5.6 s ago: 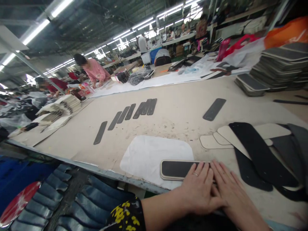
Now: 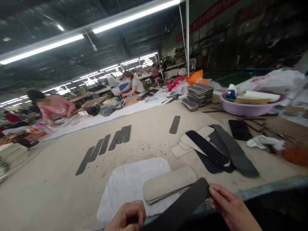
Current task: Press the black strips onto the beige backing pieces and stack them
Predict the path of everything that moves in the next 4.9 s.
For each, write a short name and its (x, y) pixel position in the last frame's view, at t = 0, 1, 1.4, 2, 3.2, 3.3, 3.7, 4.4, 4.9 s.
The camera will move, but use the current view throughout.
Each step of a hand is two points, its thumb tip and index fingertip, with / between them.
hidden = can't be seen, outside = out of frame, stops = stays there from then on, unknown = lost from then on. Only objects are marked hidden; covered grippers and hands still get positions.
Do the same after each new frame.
black strip: (180, 207) (168, 185) (170, 184) (170, 182) (172, 185) (172, 184) (169, 183) (170, 184) (174, 184)
left hand: outside/(137, 230) (147, 182)/(146, 188) (148, 185)/(146, 188) (146, 185)/(145, 187) (147, 197)/(144, 196) (147, 197)/(144, 194) (148, 194)/(144, 194) (149, 191)/(149, 190) (151, 191)/(153, 193)
right hand: (212, 193)/(206, 189) (194, 175)/(194, 173) (193, 176)/(194, 174) (193, 176)/(193, 174) (192, 178)/(194, 175) (192, 178)/(195, 175) (193, 175)/(193, 171) (194, 176)/(197, 177) (194, 177)/(196, 176)

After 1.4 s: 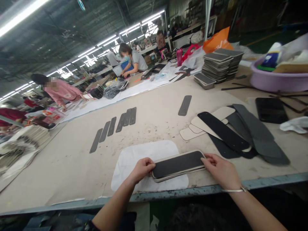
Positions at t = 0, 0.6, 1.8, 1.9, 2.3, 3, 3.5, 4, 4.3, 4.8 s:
left hand: (156, 165)/(154, 167) (153, 165)/(153, 166) (155, 175)/(152, 173) (155, 175)/(152, 172) (155, 173)/(151, 173) (157, 171)/(156, 169) (159, 171)/(160, 172) (160, 173)/(160, 172) (156, 168)/(158, 170) (156, 171)/(157, 171)

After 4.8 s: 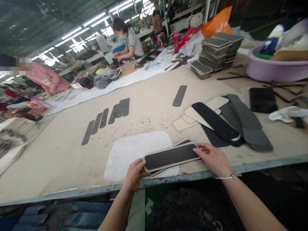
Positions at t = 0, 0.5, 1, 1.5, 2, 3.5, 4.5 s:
black strip: (172, 157) (171, 157) (169, 157) (167, 160) (164, 162) (169, 158) (171, 168)
beige backing piece: (172, 158) (171, 158) (169, 159) (167, 161) (164, 163) (169, 159) (172, 169)
left hand: (147, 161)/(148, 161) (147, 166)/(148, 165) (148, 167)/(150, 163) (144, 167)/(145, 175) (146, 166)/(144, 174) (160, 172)/(158, 155) (153, 182)/(156, 174)
right hand: (194, 149)/(196, 147) (193, 150)/(196, 147) (194, 149)/(195, 146) (189, 143)/(189, 140) (163, 167)/(161, 149) (179, 155)/(181, 140) (188, 180)/(181, 166)

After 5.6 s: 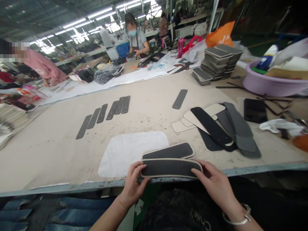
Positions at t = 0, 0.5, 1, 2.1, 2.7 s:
black strip: (171, 168) (178, 167) (173, 159) (162, 156) (167, 154)
beige backing piece: (171, 169) (178, 168) (173, 161) (162, 156) (167, 155)
left hand: (146, 177)/(145, 166) (142, 156)/(144, 153) (143, 157)/(147, 158) (145, 160)/(139, 168) (145, 161)/(140, 156)
right hand: (196, 169)/(196, 161) (202, 169)/(201, 160) unknown

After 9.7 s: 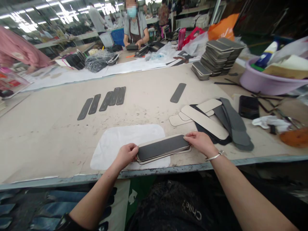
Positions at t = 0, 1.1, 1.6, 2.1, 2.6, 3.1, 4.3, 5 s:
black strip: (162, 148) (166, 153) (154, 157) (166, 150) (167, 150) (158, 154) (161, 149) (162, 150)
left hand: (138, 148)/(138, 153) (141, 153)/(139, 157) (144, 153)/(142, 157) (142, 151)/(141, 156) (140, 155)/(140, 157) (139, 154)/(139, 159) (137, 152)/(137, 157) (140, 153)/(139, 158)
right hand: (186, 138)/(187, 139) (192, 148)/(191, 148) (153, 175)/(151, 177) (192, 138)/(191, 141) (190, 146)/(192, 147) (170, 161)/(167, 161) (188, 138)/(188, 141) (186, 137)/(186, 140)

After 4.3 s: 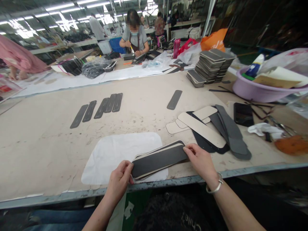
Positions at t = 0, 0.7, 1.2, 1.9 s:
beige backing piece with black underside: (159, 162) (159, 162) (159, 162) (153, 161)
left hand: (133, 165)/(133, 170) (136, 165)/(135, 171) (136, 165)/(135, 170) (135, 171)/(132, 170)

